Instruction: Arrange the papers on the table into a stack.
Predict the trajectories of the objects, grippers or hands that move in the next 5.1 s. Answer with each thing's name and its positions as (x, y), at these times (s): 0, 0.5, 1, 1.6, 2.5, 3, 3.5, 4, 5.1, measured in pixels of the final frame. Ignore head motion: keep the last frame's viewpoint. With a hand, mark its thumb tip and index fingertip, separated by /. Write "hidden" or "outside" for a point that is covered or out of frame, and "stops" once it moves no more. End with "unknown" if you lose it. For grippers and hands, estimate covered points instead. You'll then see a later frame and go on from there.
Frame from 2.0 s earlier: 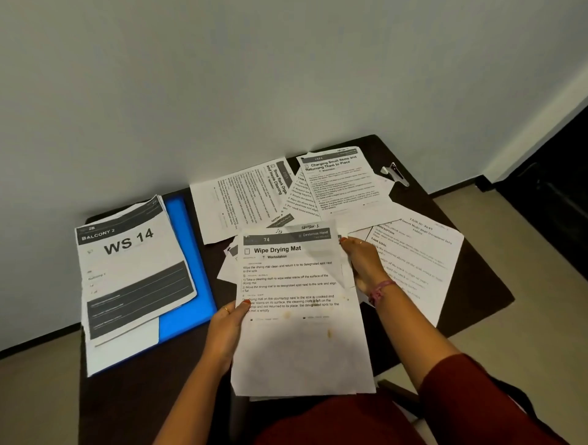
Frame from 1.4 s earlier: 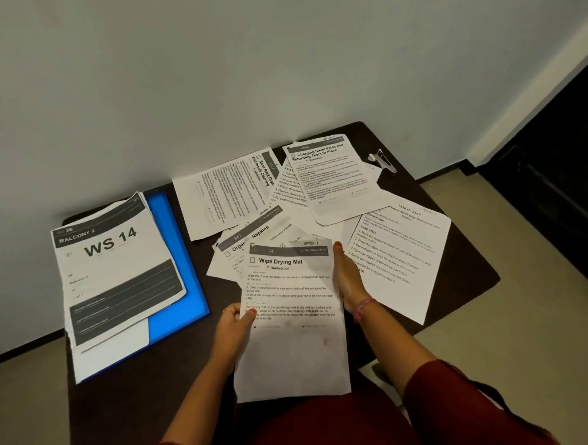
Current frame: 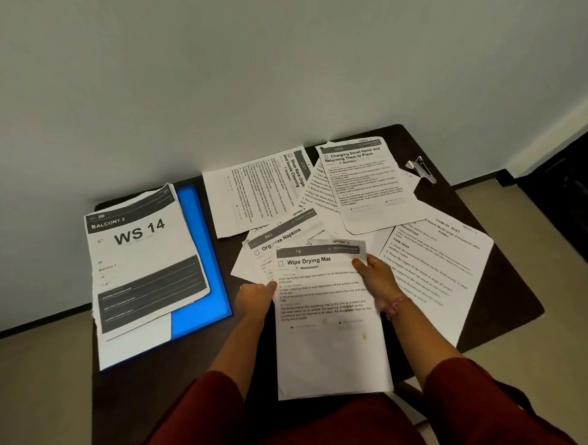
Wipe Drying Mat paper bundle: (329, 317) (331, 316) (330, 326) (329, 326) (329, 322) (366, 304) (370, 284) (374, 278) (372, 278)
Organize Napkins sheet: (280, 240) (290, 241) (304, 247) (297, 317) stops
Shoe Rack sheet with dark header: (257, 190) (257, 190) (257, 190) (257, 188) (252, 225) (249, 221) (239, 225) (231, 225) (231, 229)
left hand: (274, 283)/(273, 298) (268, 294)/(272, 297) (271, 290)/(267, 290) (235, 229)/(236, 229) (250, 279)/(254, 278) (281, 231)/(270, 224) (289, 225)/(264, 215) (286, 220)/(257, 206) (286, 189)/(260, 188)
right hand: (353, 261)/(349, 257) (350, 258)/(347, 253) (346, 266)/(344, 258) (346, 265)/(344, 257) (348, 261)/(345, 255) (391, 246)/(388, 240) (383, 228)/(379, 223) stops

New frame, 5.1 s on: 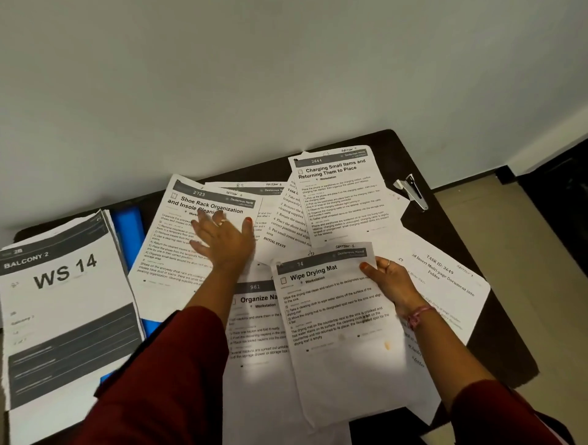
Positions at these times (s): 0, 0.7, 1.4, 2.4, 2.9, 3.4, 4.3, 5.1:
Wipe Drying Mat paper bundle: (344, 332) (343, 333) (343, 338) (254, 384) (259, 379) (257, 319) (209, 269) (190, 330)
Shoe Rack sheet with dark header: (195, 248) (198, 260) (198, 260) (198, 260) (198, 260) (215, 247) hidden hidden
Cleaning sheet with dark header: (257, 216) (261, 224) (236, 176) (184, 267) hidden hidden hidden hidden
left hand: (247, 219)/(218, 214) (245, 197)/(227, 172) (211, 121)/(209, 124) (151, 252)/(159, 256) (197, 284)/(207, 286) (164, 243)/(155, 237) (158, 238)/(165, 238) (108, 322)/(116, 307)
right hand: (361, 265)/(358, 260) (362, 264)/(357, 260) (364, 263)/(358, 256) (287, 285)/(286, 269) (281, 296)/(280, 287) (280, 249)/(287, 231) (258, 223)/(264, 216) (245, 305)/(232, 297)

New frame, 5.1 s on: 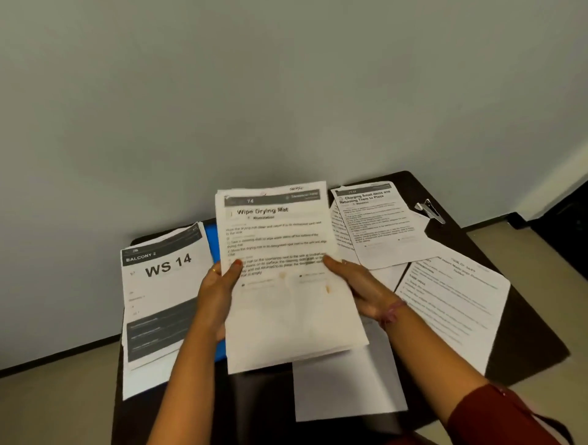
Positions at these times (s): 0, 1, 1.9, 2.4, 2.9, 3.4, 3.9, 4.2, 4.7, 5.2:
Wipe Drying Mat paper bundle: (287, 275) (324, 347) (342, 347) (331, 305) (324, 242) (318, 255) (312, 255) (307, 257) (218, 274) (204, 355)
left hand: (240, 261)/(244, 253) (292, 345)/(288, 335) (311, 341)/(311, 333) (322, 309)/(310, 295) (311, 272)/(293, 257) (304, 264)/(272, 248) (299, 283)/(284, 273) (284, 299)/(280, 292) (184, 322)/(184, 308) (109, 308)/(114, 292)
right hand: (324, 260)/(310, 261) (358, 326)/(353, 322) (369, 328)/(379, 321) (370, 292)/(370, 281) (366, 250)/(376, 228) (366, 246)/(370, 226) (359, 259)/(358, 245) (358, 268)/(354, 265) (271, 288)/(263, 286) (260, 341)/(250, 339)

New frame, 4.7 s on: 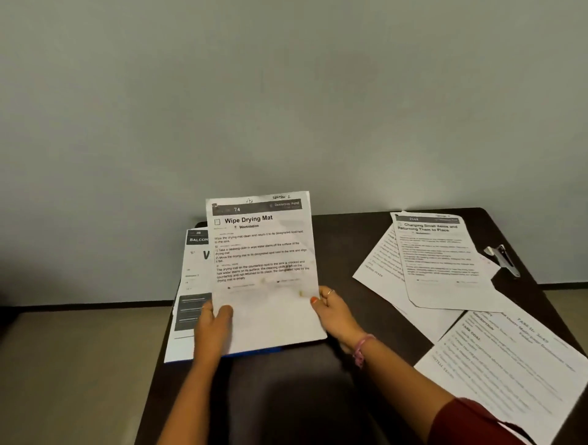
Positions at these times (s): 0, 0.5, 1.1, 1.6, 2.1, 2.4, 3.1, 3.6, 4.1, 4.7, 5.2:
Wipe Drying Mat paper bundle: (265, 273) (237, 345) (243, 339) (224, 295) (222, 291) (225, 291) (219, 291) stops
Charging Small Items sheet: (443, 260) (443, 260) (443, 260) (443, 260) (443, 260) (443, 260) (443, 260) (443, 260) (440, 258) (406, 272) (404, 276)
Multi-page Documents task sheet: (505, 367) (505, 367) (505, 367) (505, 367) (505, 367) (505, 367) (505, 367) (491, 377) (485, 364) (494, 353) (494, 353)
blinkit sheet with QR code: hidden hidden hidden hidden hidden hidden (487, 267) (487, 267) (487, 267) (472, 261) (497, 250)
plain Shoe Rack task sheet: (386, 271) (386, 271) (386, 271) (386, 271) (386, 271) (386, 271) (386, 271) (386, 271) (417, 265) (368, 277) (324, 283)
left hand: (228, 310)/(230, 297) (171, 280)/(178, 267) (169, 277)/(184, 276) (183, 307)/(186, 299) (185, 295)/(178, 289) (184, 285)/(175, 274) (307, 295)/(309, 283) (405, 325)/(389, 301) (446, 320)/(423, 288) (416, 325)/(389, 312) (402, 315)/(379, 307)
right hand: (312, 299)/(304, 295) (291, 347)/(282, 343) (279, 322)/(277, 319) (256, 297)/(253, 292) (253, 292)/(251, 287) (270, 295)/(274, 287) (404, 330)/(400, 317) (471, 352)/(484, 332) (474, 349)/(467, 322) (460, 324)/(457, 320) (460, 313)/(453, 304)

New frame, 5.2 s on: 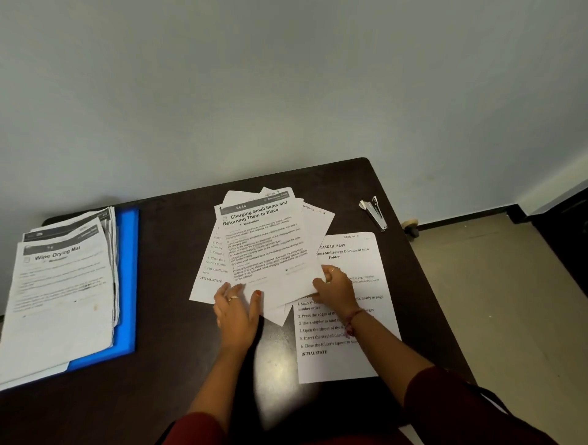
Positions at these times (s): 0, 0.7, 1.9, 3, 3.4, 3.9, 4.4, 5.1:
Charging Small Items sheet: (268, 248) (238, 284) stops
blinkit sheet with QR code: (312, 225) (312, 225) (326, 199) (348, 317) (358, 320) (357, 304) (299, 316) (263, 341)
plain Shoe Rack task sheet: (213, 261) (213, 261) (213, 261) (213, 261) (213, 261) (213, 261) (174, 269) (174, 254)
left hand: (257, 292)/(240, 286) (251, 311)/(208, 288) (214, 311)/(178, 295) (319, 351)/(306, 350) (316, 362)/(325, 358) (256, 317)/(255, 332) (185, 306)/(152, 298) (167, 289)/(163, 290)
right hand: (318, 279)/(315, 270) (322, 277)/(333, 298) (395, 173)/(395, 168) (382, 276)/(384, 277) (389, 274)/(389, 273) (391, 262)/(390, 258) (341, 273)/(341, 270) (310, 290)/(310, 289)

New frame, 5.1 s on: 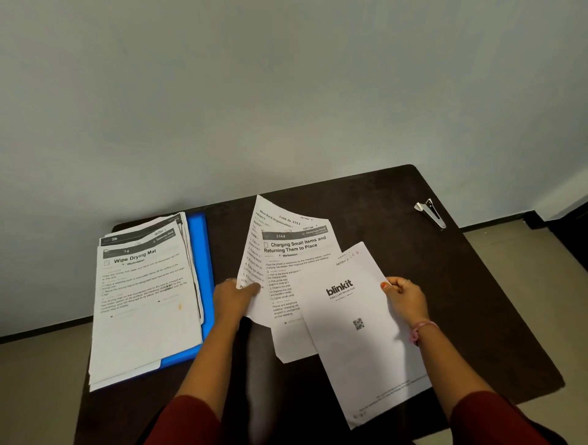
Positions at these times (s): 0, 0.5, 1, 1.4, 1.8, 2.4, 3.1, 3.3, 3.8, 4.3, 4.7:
blinkit sheet with QR code: (360, 330) (353, 328) (346, 318) (357, 329) (367, 326) (323, 342) (296, 319) (294, 317) (292, 324) (292, 305) (301, 285)
plain Shoe Rack task sheet: (260, 252) (209, 235) (197, 230) (243, 276) (277, 303) (256, 322) (237, 274) hidden hidden hidden hidden
left hand: (255, 285)/(250, 287) (184, 259)/(174, 258) (159, 272)/(151, 264) (217, 318)/(213, 312) (250, 340)/(248, 330) (261, 365)/(265, 363) (252, 362)/(263, 365) (258, 362)/(265, 365) (265, 368)/(263, 363) (259, 351)/(255, 344) (273, 316)/(262, 315)
right hand: (385, 285)/(383, 285) (381, 283)/(379, 283) (376, 275)/(373, 273) (378, 286)/(373, 284) (383, 291)/(375, 287) (350, 305)/(348, 303) (326, 282)/(327, 290) (326, 280)/(325, 288) (322, 283)/(321, 285) (326, 292)/(336, 282) (343, 281)/(341, 274)

